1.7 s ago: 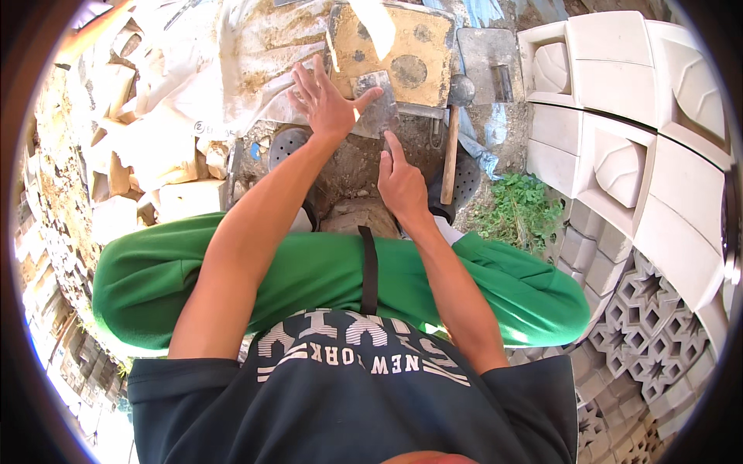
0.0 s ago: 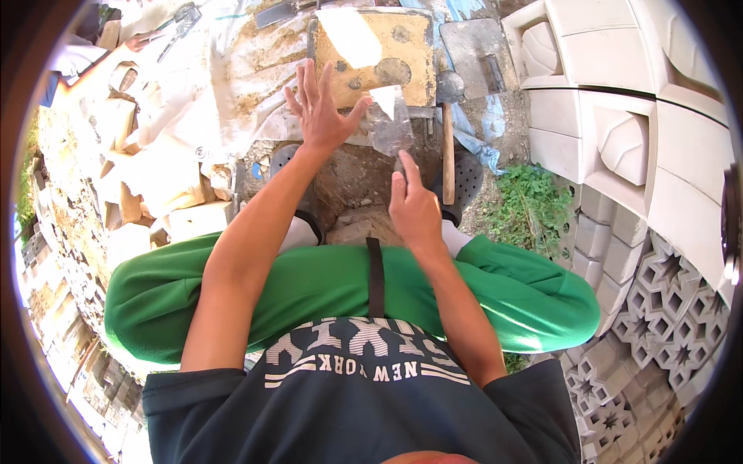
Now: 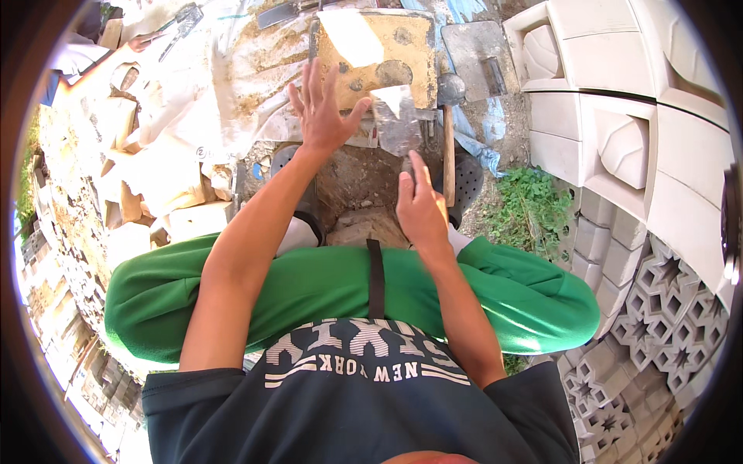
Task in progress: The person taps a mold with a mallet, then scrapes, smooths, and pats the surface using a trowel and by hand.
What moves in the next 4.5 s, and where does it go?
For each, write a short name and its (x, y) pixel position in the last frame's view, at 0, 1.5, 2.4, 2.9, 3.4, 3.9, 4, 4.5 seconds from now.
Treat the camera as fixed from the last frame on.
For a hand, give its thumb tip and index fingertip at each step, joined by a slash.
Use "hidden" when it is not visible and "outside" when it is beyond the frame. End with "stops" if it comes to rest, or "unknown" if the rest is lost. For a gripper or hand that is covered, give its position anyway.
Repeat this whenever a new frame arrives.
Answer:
wide metal scraper trowel: (398, 124) (410, 106) (474, 120) (450, 108) (484, 86) (425, 61) (427, 69) (421, 75)
left hand: (370, 104)/(332, 63) (385, 102)/(320, 51) (414, 150)/(406, 101) (424, 147)/(415, 96) (424, 125)/(433, 85) (426, 49)/(421, 19) (433, 55)/(429, 27) (424, 59)/(425, 31)
right hand: (401, 176)/(408, 154) (438, 106)/(450, 114) (504, 133)/(518, 148) (476, 112)/(489, 126) (509, 104)/(517, 129) (413, 71)/(421, 85) (418, 79)/(425, 93) (418, 79)/(417, 97)

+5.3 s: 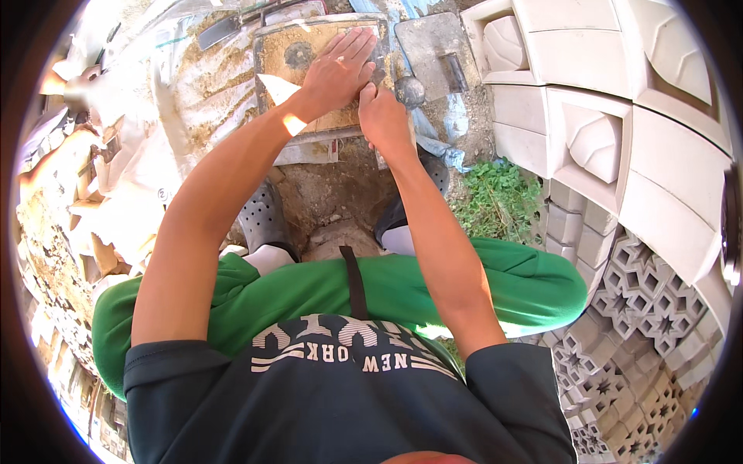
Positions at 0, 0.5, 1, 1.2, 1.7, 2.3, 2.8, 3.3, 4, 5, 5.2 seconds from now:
wide metal scraper trowel: (373, 79) (380, 117) (383, 152) (385, 153) (386, 102) (444, 139) (433, 138) (435, 129) (389, 105) (377, 94) (370, 85)
left hand: (371, 65)/(375, 38) (374, 106)/(379, 76) (376, 145)/(380, 115) (373, 141)/(377, 111) (351, 48)/(347, 24) (375, 128)/(397, 100) (372, 140)/(393, 109) (362, 119)/(375, 82) (345, 64)/(351, 36) (341, 90)/(343, 58) (348, 90)/(352, 59)
right hand: (369, 87)/(369, 105) (373, 130)/(373, 143) (376, 167)/(377, 180) (384, 173)/(383, 186) (398, 127)/(395, 148) (449, 171)/(438, 188) (439, 170)/(427, 186) (437, 161)/(428, 178) (399, 137)/(392, 159) (382, 127)/(381, 142) (372, 109)/(368, 130)

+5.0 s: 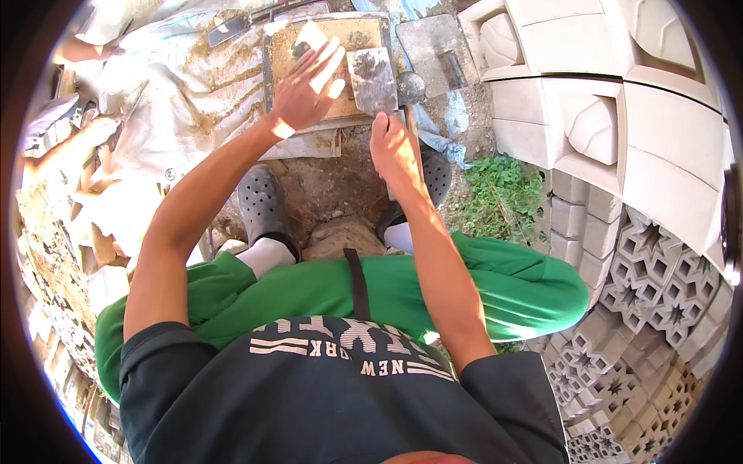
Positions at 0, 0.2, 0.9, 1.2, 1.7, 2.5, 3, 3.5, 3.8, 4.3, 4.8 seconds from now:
wide metal scraper trowel: (374, 86) (367, 78) (372, 126) (449, 110) (419, 105) (370, 97) (433, 120) (421, 105) (421, 98) (416, 95) (298, 61)
left hand: (339, 81)/(341, 51) (346, 82)/(350, 54) (350, 130)/(358, 99) (374, 128)/(392, 99) (365, 100)/(382, 70) (348, 97)/(356, 68) (372, 114)/(382, 83) (352, 50)/(327, 19) (378, 63)/(355, 33) (384, 85)/(381, 53) (269, 45)/(245, 46)
right hand: (379, 118)/(378, 133) (369, 101)/(366, 123) (379, 153)/(378, 168) (446, 140)/(430, 155) (420, 134)/(408, 153) (378, 127)/(377, 144) (439, 157)/(428, 178) (430, 136)/(421, 157) (429, 128)/(419, 147) (427, 126)/(415, 146) (306, 83)/(318, 103)

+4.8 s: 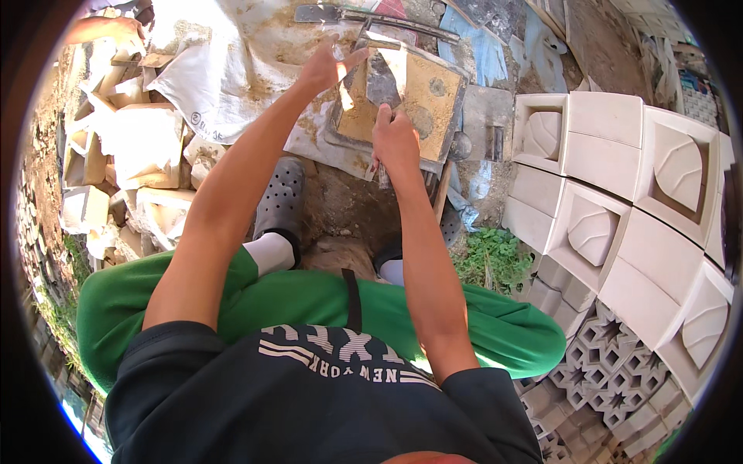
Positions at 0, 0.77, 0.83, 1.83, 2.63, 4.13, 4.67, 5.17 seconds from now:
wide metal scraper trowel: (385, 81) (382, 83) (379, 83) (363, 130) (426, 145) (417, 149) (422, 121) (453, 134)
left hand: (362, 51)/(334, 37) (386, 65)/(346, 51) (383, 63)/(346, 53) (363, 110)/(315, 95) (374, 140)/(347, 100) (378, 132)/(331, 89) (370, 105)/(333, 76) (361, 108)/(357, 102)
right hand: (385, 106)/(383, 127) (368, 107)/(368, 126) (368, 107)/(369, 127) (349, 161)/(358, 171) (418, 177)/(413, 191) (444, 162)/(453, 164) (442, 148)/(451, 160) (476, 160)/(485, 167)

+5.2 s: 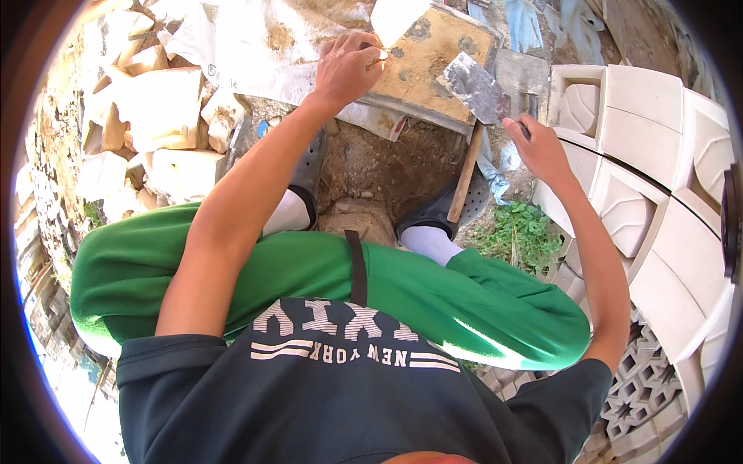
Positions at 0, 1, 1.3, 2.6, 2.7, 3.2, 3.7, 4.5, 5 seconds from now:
wide metal scraper trowel: (481, 93) (478, 106) (476, 104) (408, 69) (421, 73) (407, 77) (435, 95) (417, 88) (463, 104)
left hand: (381, 63)/(377, 58) (399, 87)/(390, 51) (412, 108)/(402, 65) (393, 73)/(352, 48) (400, 80)/(351, 47) (342, 49)/(356, 68) (343, 48)/(356, 61) (340, 49)/(350, 62) (387, 93)/(387, 62)
right hand: (505, 121)/(516, 131) (506, 136)/(516, 146) (503, 132)/(512, 142) (439, 80)/(454, 89) (452, 84)/(466, 91) (443, 86)/(459, 95) (467, 109)/(481, 114) (448, 101)/(463, 109) (492, 121)/(503, 123)

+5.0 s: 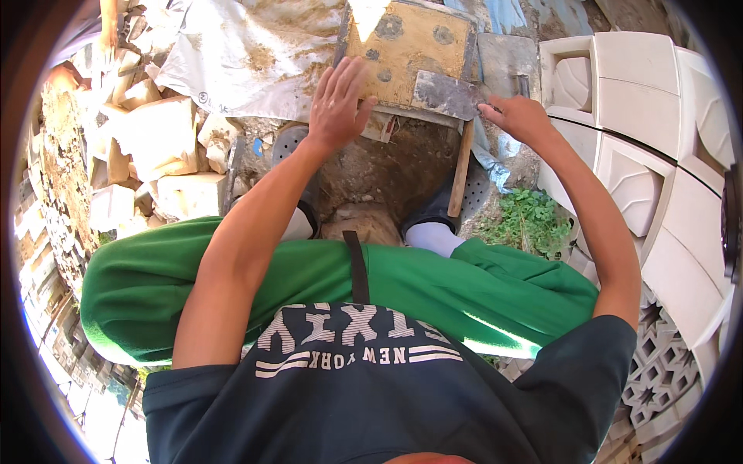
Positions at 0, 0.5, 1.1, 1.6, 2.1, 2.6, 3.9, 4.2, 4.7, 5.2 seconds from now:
wide metal scraper trowel: (450, 96) (493, 66) (462, 86) (424, 90) (422, 96) (428, 56) (412, 85) (422, 57) (409, 79) (453, 35)
left hand: (370, 97)/(365, 66) (425, 143)/(433, 102) (398, 134)/(409, 88) (395, 91)/(340, 31) (398, 97)/(348, 33) (384, 66)/(319, 27) (387, 94)/(331, 36) (390, 65)/(322, 30) (387, 94)/(333, 35) (390, 92)/(378, 54)
right hand: (481, 109)/(494, 110) (524, 94)/(529, 98) (492, 108)/(503, 118) (453, 99)/(470, 104) (451, 106)/(473, 106) (459, 75)/(476, 75) (441, 92)/(462, 93) (454, 74)/(473, 75) (440, 86)/(461, 87) (483, 58)/(498, 67)

